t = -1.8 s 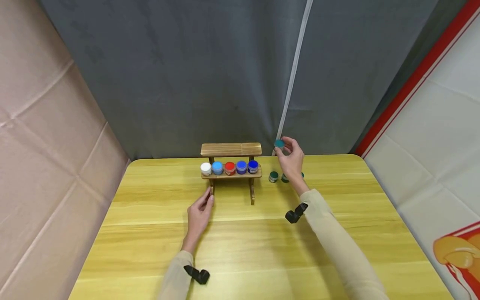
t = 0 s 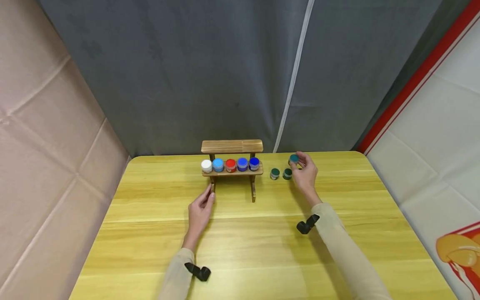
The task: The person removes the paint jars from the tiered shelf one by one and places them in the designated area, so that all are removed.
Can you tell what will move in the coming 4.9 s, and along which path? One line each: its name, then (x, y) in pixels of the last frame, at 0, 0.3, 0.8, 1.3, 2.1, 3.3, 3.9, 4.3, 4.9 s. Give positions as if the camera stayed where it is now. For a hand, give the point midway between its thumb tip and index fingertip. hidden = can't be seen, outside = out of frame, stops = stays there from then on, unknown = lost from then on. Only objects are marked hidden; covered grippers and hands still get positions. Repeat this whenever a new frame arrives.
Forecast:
teal paint jar: (294, 160) (297, 160) (302, 163) (306, 163) (313, 165) (313, 169) stops
right hand: (295, 158) (298, 159) (302, 160) (307, 161) (314, 163) (315, 167) (315, 170) (315, 169) (317, 164)

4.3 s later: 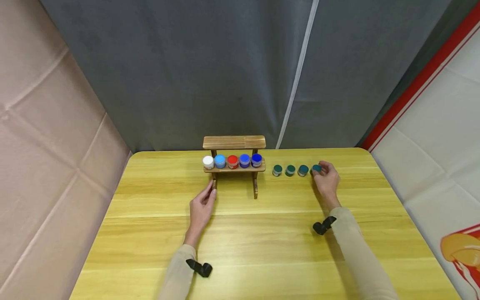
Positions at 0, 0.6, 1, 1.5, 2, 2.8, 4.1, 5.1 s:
right hand: (319, 167) (320, 161) (315, 159) (308, 156) (300, 155) (289, 157) (262, 159) (256, 158)

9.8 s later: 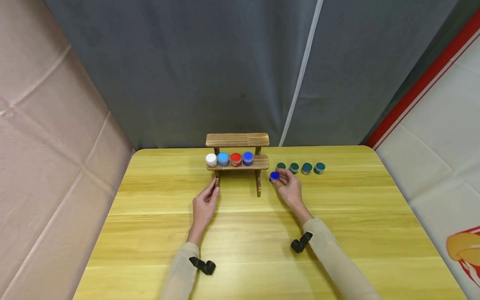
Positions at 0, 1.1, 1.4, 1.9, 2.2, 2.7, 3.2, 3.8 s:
medium blue paint jar: (247, 158) (247, 158) (247, 158) (247, 158) (247, 158) (248, 158) (250, 158) (258, 157)
right hand: (275, 176) (275, 158) (269, 157) (259, 157) (255, 157) (248, 156) (248, 156) (257, 155)

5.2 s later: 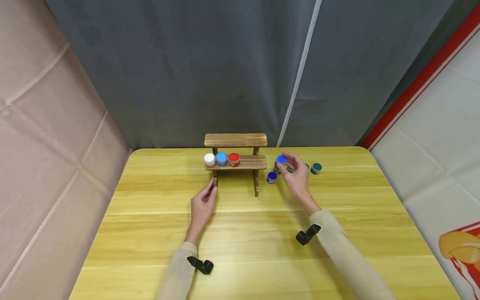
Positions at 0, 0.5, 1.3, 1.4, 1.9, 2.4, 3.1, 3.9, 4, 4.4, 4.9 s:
medium blue paint jar: (281, 162) (285, 165) (287, 171) (287, 172) (285, 174) (285, 176) stops
right hand: (282, 159) (285, 163) (287, 170) (287, 171) (286, 173) (285, 175) (287, 172) (280, 163) (280, 163) (272, 160) (259, 158)

